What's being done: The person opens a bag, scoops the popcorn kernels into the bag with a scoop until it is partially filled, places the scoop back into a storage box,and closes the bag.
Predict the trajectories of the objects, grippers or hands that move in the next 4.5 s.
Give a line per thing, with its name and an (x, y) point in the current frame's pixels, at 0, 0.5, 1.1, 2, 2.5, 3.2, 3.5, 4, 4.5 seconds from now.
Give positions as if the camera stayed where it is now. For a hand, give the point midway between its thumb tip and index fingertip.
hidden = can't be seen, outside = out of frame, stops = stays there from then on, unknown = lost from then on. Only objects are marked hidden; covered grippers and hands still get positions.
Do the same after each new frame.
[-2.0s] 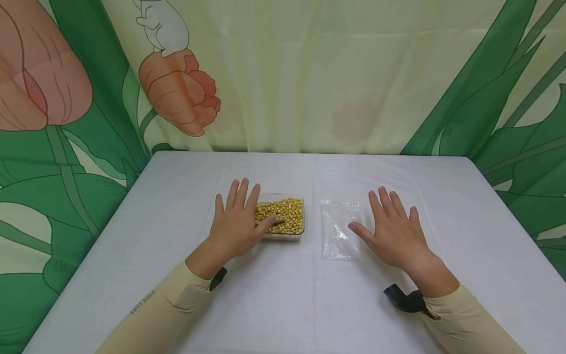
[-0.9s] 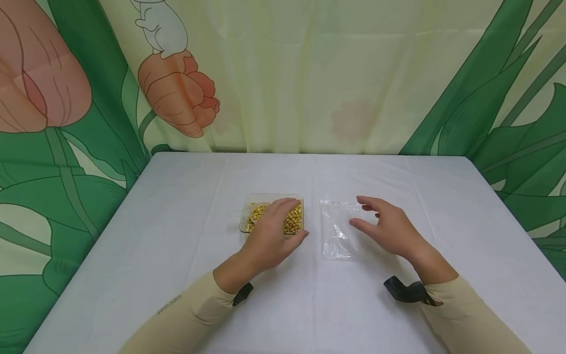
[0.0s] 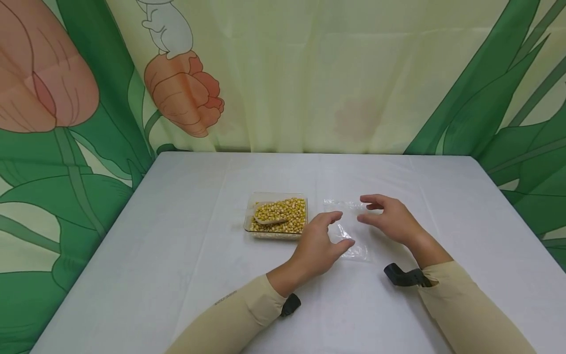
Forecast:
clear plastic zip bag: (348, 229) (348, 229) (348, 229) (351, 233) (353, 232) (356, 224) (355, 216) (357, 210) (354, 211)
left hand: (351, 228) (349, 225) (345, 222) (344, 223) (343, 223) (345, 217) (346, 212) (346, 202) (344, 199)
right hand: (363, 208) (363, 208) (360, 207) (367, 209) (370, 205) (378, 193) (377, 190) (372, 187) (370, 189)

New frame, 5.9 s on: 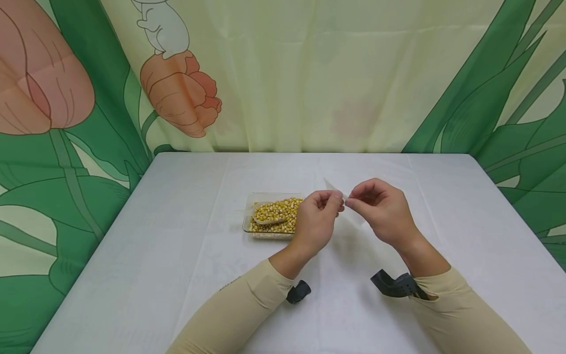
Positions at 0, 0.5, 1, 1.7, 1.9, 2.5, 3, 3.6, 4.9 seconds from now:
clear plastic zip bag: (346, 208) (345, 208) (347, 209) (348, 212) (348, 213) (349, 211) (352, 211) (350, 215) (349, 222)
left hand: (345, 195) (344, 200) (349, 205) (349, 205) (348, 203) (345, 211) (341, 212) (332, 219) (339, 217)
right hand: (354, 200) (352, 202) (353, 199) (351, 200) (350, 201) (358, 197) (369, 192) (372, 195) (343, 219)

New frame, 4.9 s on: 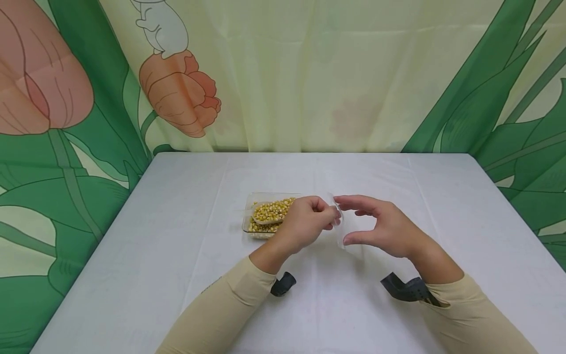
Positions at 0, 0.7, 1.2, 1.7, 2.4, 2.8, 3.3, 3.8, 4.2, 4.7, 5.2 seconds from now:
clear plastic zip bag: (348, 222) (344, 224) (344, 222) (345, 221) (343, 221) (336, 221) (330, 222) (330, 224) (332, 222) stops
left hand: (338, 217) (336, 220) (333, 207) (338, 213) (330, 219) (323, 218) (316, 217) (316, 219) (317, 217) (305, 215) (255, 209)
right hand: (343, 219) (347, 218) (356, 213) (355, 214) (358, 210) (351, 212) (347, 211) stops

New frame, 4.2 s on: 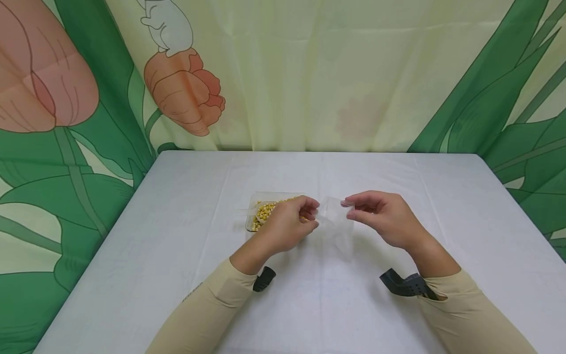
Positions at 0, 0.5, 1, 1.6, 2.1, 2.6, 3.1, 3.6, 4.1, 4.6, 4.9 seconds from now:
left hand: (321, 217) (309, 215) (259, 209) (235, 211) (239, 214) (246, 213) (243, 212) (239, 209) (237, 205) (232, 203) (228, 203)
right hand: (350, 210) (352, 208) (348, 209) (346, 208) (343, 206) (341, 206) (338, 205) stops

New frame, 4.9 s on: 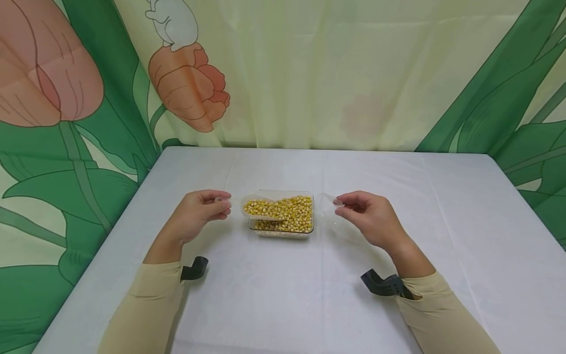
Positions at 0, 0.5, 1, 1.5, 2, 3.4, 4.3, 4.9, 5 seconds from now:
translucent plastic scoop: (256, 207) (256, 207) (260, 205) (271, 199) (292, 201) (299, 207) (297, 205) (286, 208) (282, 207)
left hand: (231, 201) (228, 202) (230, 203) (240, 199) (259, 198) (278, 197) (274, 199) (261, 204) (257, 204)

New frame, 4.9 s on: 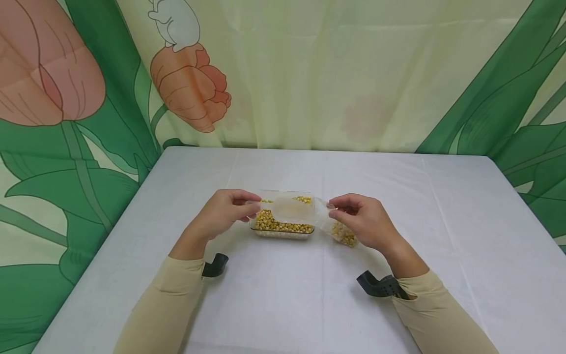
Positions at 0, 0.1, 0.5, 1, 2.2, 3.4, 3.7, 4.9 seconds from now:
translucent plastic scoop: (287, 208) (282, 207) (261, 204) (249, 207) (267, 212) (268, 212) (270, 208) (292, 207)
left hand: (262, 205) (258, 204) (234, 200) (229, 198) (248, 210) (246, 210) (245, 208) (264, 203)

